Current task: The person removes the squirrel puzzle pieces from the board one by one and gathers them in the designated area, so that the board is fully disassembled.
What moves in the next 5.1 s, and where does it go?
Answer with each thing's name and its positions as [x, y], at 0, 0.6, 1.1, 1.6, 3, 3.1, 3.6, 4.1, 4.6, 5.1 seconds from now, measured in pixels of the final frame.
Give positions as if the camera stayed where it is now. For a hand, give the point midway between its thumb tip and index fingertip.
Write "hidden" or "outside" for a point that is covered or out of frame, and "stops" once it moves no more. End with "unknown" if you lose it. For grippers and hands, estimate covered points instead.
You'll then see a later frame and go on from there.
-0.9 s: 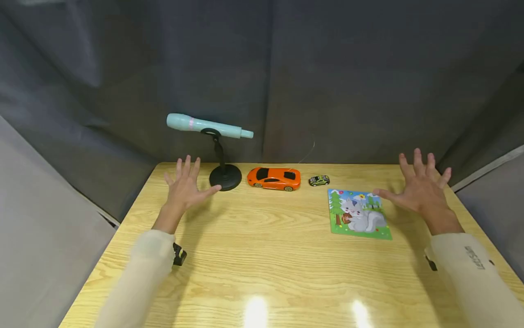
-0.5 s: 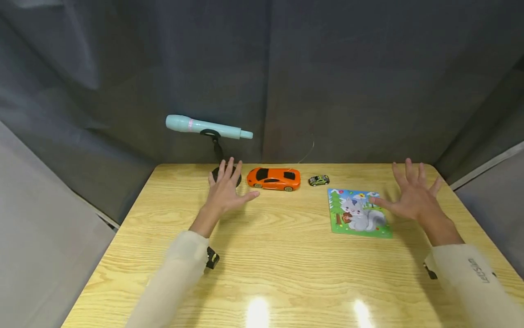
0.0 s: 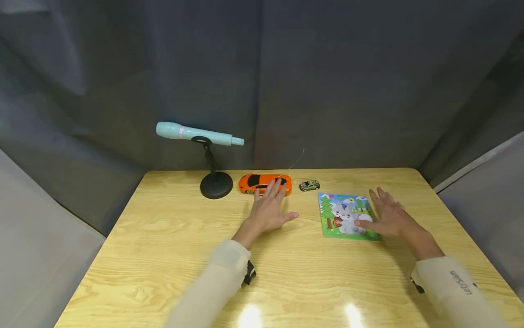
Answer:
squirrel puzzle board: [348, 217] [345, 216] [341, 219] [328, 226] [265, 238] stops
puzzle piece with small trees and yellow flower: [361, 203] [361, 203] [361, 203] [361, 203] [361, 203] [361, 203] [361, 203] [361, 203] [281, 218] [281, 217]
left hand: [299, 197] [336, 224] [331, 233] [317, 243] [253, 252] [252, 252] [268, 244] unknown
right hand: [368, 204] [364, 224] [359, 229] [346, 236] [290, 249] [290, 249] [291, 230] [291, 218] [288, 221] [289, 223]

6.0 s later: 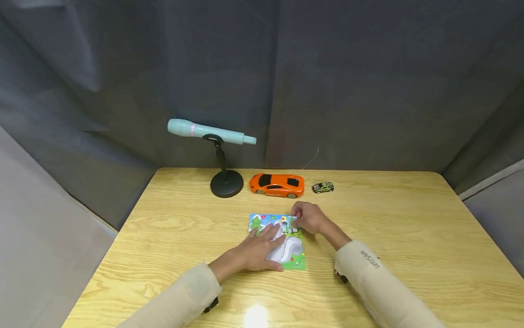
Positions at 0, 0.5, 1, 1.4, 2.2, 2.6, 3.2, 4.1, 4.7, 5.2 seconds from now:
puzzle piece with small trees and yellow flower: [291, 223] [305, 221] [339, 217] [359, 222] [366, 225] stops
right hand: [300, 219] [315, 213] [348, 210] [366, 215] [373, 217] [355, 210] [305, 212] [289, 221] stops

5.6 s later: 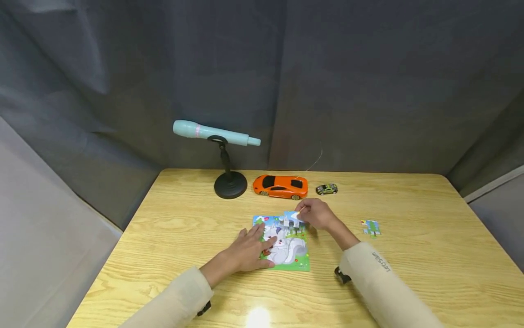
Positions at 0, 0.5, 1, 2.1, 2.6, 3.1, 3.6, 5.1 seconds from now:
puzzle piece with blue sky: [291, 219] [324, 216] [344, 221] [348, 224] stops
puzzle piece with treetop and pink flower: [261, 221] [261, 221] [261, 221] [261, 221] [261, 221] [261, 221] [263, 223] [292, 218]
right hand: [304, 213] [336, 212] [355, 216] [339, 214] [303, 217] [281, 220] [276, 221] [304, 212]

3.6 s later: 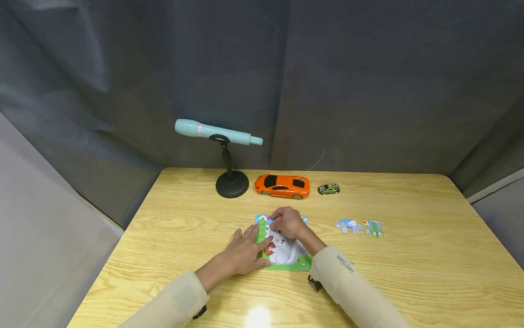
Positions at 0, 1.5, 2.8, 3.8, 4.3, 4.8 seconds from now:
puzzle piece with treetop and pink flower: [264, 223] [294, 218] [328, 225] stops
left hand: [279, 247] [279, 248] [280, 247] [293, 253] [297, 258] unknown
right hand: [278, 221] [307, 212] [336, 216] [310, 230] [304, 234] [303, 233]

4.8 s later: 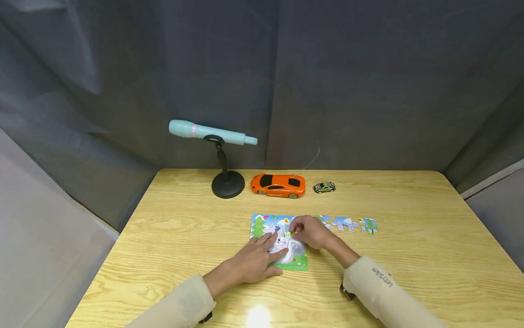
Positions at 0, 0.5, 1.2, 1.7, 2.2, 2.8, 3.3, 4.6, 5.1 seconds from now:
puzzle piece with squirrel tail: [295, 241] [294, 240] [326, 238] [353, 240] [375, 247] stops
right hand: [299, 232] [301, 230] [334, 228] [358, 229] [379, 235] [383, 237] [366, 228] [289, 228] [285, 229]

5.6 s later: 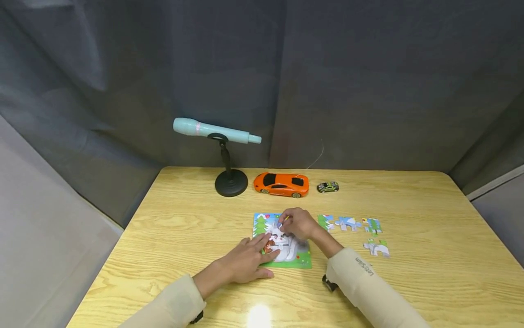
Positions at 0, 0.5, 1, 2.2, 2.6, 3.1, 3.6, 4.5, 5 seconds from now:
puzzle piece with squirrel face: [279, 235] [299, 236] [330, 240] [353, 248] stops
left hand: [285, 260] [285, 259] [282, 256] [283, 257] [282, 257] [281, 255] [273, 253] stops
right hand: [288, 225] [306, 221] [336, 224] [357, 233] [352, 227] [319, 224] [290, 229] [276, 233] [277, 230]

